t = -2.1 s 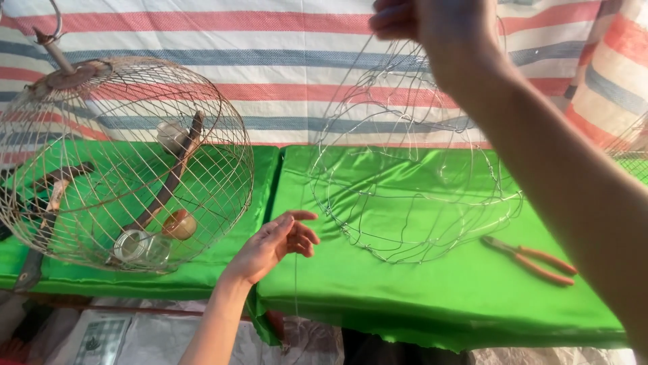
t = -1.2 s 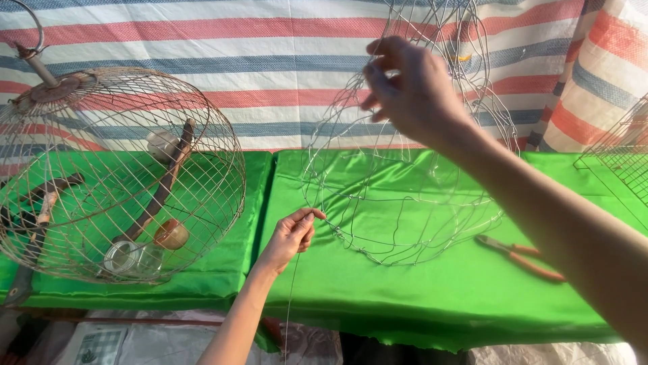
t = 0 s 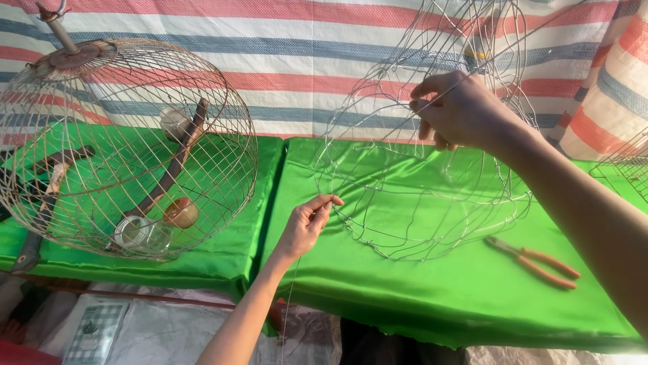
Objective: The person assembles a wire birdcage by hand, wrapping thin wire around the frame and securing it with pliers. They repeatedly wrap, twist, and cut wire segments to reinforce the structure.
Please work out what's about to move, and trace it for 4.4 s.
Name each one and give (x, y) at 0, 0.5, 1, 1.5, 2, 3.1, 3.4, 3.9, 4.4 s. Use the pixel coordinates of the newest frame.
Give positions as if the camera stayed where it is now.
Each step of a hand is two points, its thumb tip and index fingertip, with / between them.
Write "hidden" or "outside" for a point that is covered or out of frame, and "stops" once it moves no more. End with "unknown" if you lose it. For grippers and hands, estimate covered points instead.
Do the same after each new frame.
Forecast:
unfinished silver wire cage frame: (430, 140) (430, 142) (434, 141) (435, 137) (430, 138) (424, 135) (426, 134) (421, 141) (414, 140)
long thin wire strand: (318, 191) (317, 187) (322, 189) (324, 187) (331, 194) (332, 199) (330, 201) (328, 209) (305, 235)
left hand: (329, 207)/(342, 205) (325, 200)/(336, 198) (331, 204)/(343, 200) (331, 202)/(343, 201) (336, 210)/(348, 213) (341, 216)/(353, 223) (337, 220)/(348, 227) (340, 231)/(350, 230) (310, 265)/(313, 257)
right hand: (414, 108)/(415, 102) (401, 108)/(411, 107) (397, 104)/(412, 114) (390, 99)/(409, 110) (379, 84)/(410, 127) (402, 98)/(408, 116) (397, 98)/(409, 116) (402, 108)/(407, 118) (398, 107)/(413, 117)

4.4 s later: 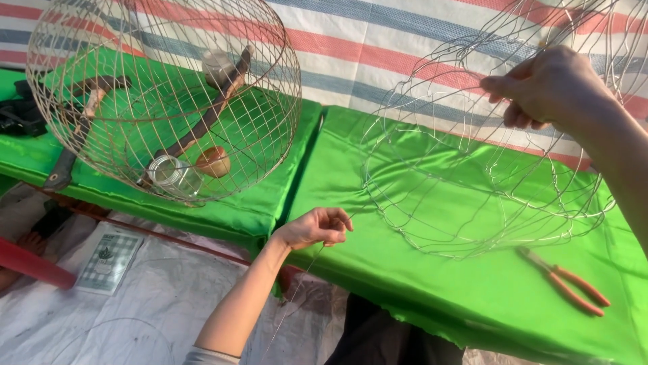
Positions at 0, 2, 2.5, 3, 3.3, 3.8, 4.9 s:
unfinished silver wire cage frame: (501, 127) hidden hidden hidden (526, 141) stops
long thin wire strand: (346, 208) (382, 191) (373, 213) (373, 216) (376, 217) (384, 214) (381, 212)
left hand: (343, 239)/(348, 231) (373, 237)/(396, 182) (376, 231)/(384, 224) (372, 232)/(382, 227) (375, 233)/(382, 230) (376, 234)/(381, 230) (367, 239)/(385, 221)

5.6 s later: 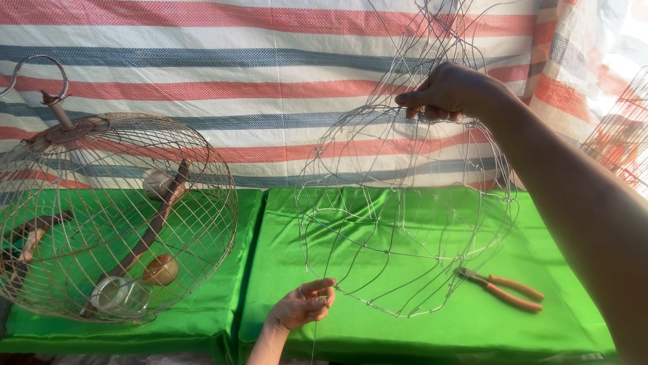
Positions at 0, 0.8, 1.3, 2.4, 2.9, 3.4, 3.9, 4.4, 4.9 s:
unfinished silver wire cage frame: (408, 185) (406, 184) (398, 182) (404, 179) (406, 181) (409, 179) (410, 170) (407, 158) (398, 157)
long thin wire strand: (324, 274) (326, 269) (319, 257) (324, 261) (325, 265) (332, 267) (335, 263) (343, 254) (343, 250)
left hand: (324, 304)/(334, 285) (322, 285)/(330, 285) (311, 275)/(317, 272) (322, 277)/(327, 274) (322, 277)/(326, 274) (327, 281)/(333, 278) (330, 277)/(336, 274) (337, 272)/(341, 264) (337, 269)/(341, 261)
right hand: (399, 102)/(412, 117) (398, 101)/(412, 114) (377, 99)/(391, 116) (393, 98)/(410, 110) (403, 90)/(416, 109) (409, 88)/(421, 107) (418, 80)/(426, 99) (422, 73)/(429, 90) (414, 81)/(419, 85)

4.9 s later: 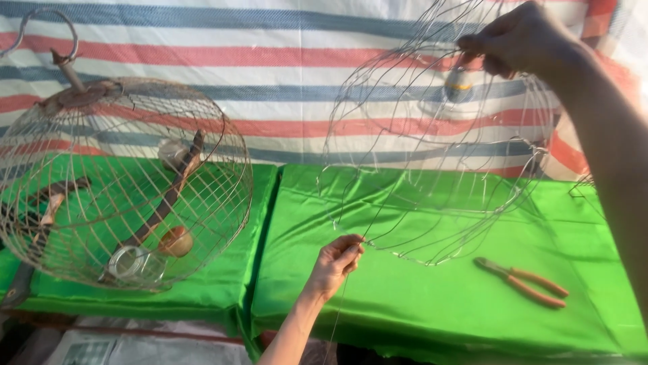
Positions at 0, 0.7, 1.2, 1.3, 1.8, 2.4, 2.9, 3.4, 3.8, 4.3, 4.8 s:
unfinished silver wire cage frame: (440, 134) (428, 129) (417, 132) (409, 134) (388, 144) stops
long thin wire strand: (367, 231) (365, 234) (346, 253) (336, 260) (301, 262) (361, 226) (320, 236) (283, 244) (402, 237) (441, 241) (453, 251)
orange-handled pliers: (519, 280) (519, 280) (519, 280) (519, 280) (519, 280) (506, 277) (499, 277) (507, 272) (485, 292) (518, 289) (495, 285)
left hand: (357, 249)/(363, 242) (358, 251)/(362, 237) (337, 275)/(343, 274) (327, 281)/(333, 280) (298, 273)/(305, 268) (360, 239)/(365, 238) (322, 254)/(327, 249) (298, 267)/(303, 263) (403, 255)/(410, 253) (451, 255)/(460, 256) (449, 265)/(452, 263)
right hand: (461, 47)/(467, 53) (454, 51)/(459, 64) (430, 73)/(435, 89) (414, 75)/(421, 97) (376, 114)/(393, 73) (506, 292)/(497, 273) (503, 285)/(497, 282) (524, 288)/(522, 280) (507, 296)/(475, 297) (526, 317)/(508, 296) (500, 311)/(490, 306)

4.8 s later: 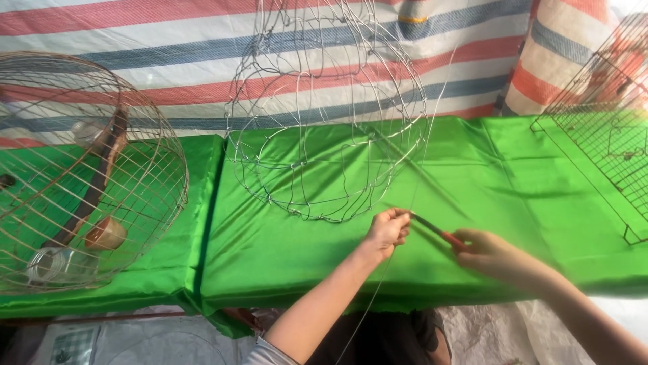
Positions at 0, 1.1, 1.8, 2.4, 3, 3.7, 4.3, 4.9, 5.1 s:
long thin wire strand: (412, 206) (397, 219) (379, 218) (380, 220) (381, 221) (381, 223) stops
orange-handled pliers: (449, 238) (435, 246) (415, 248) (416, 243) (417, 243) (414, 249) (411, 250) stops
left hand: (408, 220)/(411, 218) (395, 242)/(390, 229) (378, 232)/(373, 223) (374, 233)/(375, 227) (376, 236)/(374, 226) (384, 229)/(385, 240) (383, 234)/(387, 246) stops
right hand: (456, 262)/(448, 257) (439, 256)/(437, 261) (417, 253)/(423, 255) (414, 247)/(414, 252) (413, 251)/(411, 250) (409, 259)/(417, 269) stops

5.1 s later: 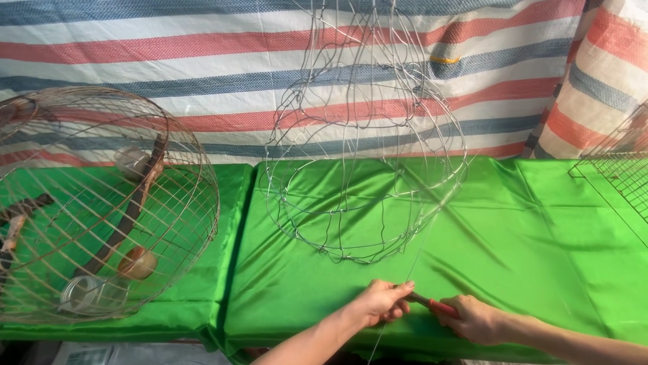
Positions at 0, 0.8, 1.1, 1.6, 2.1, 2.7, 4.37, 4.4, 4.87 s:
long thin wire strand: (409, 278) (407, 288) (408, 291) (405, 291) (403, 287) (406, 279) (424, 239) (424, 238) (453, 218)
orange-handled pliers: (438, 307) (438, 321) (439, 325) (438, 327) (437, 327) (438, 312) hidden hidden hidden
left hand: (411, 287)/(414, 299) (410, 298)/(411, 310) (411, 301)/(412, 312) (408, 302)/(411, 313) (409, 297)/(411, 308) (408, 286)/(411, 298) (398, 288)/(410, 287) (398, 287)/(411, 286) (404, 279)/(414, 293)
right hand: (437, 316)/(448, 328) (438, 331)/(445, 339) (440, 337)/(444, 340) (437, 339)/(442, 340) (434, 334)/(442, 339) (429, 315)/(446, 325) (466, 174)/(442, 177) (470, 173)/(446, 179) (488, 171)/(468, 178)

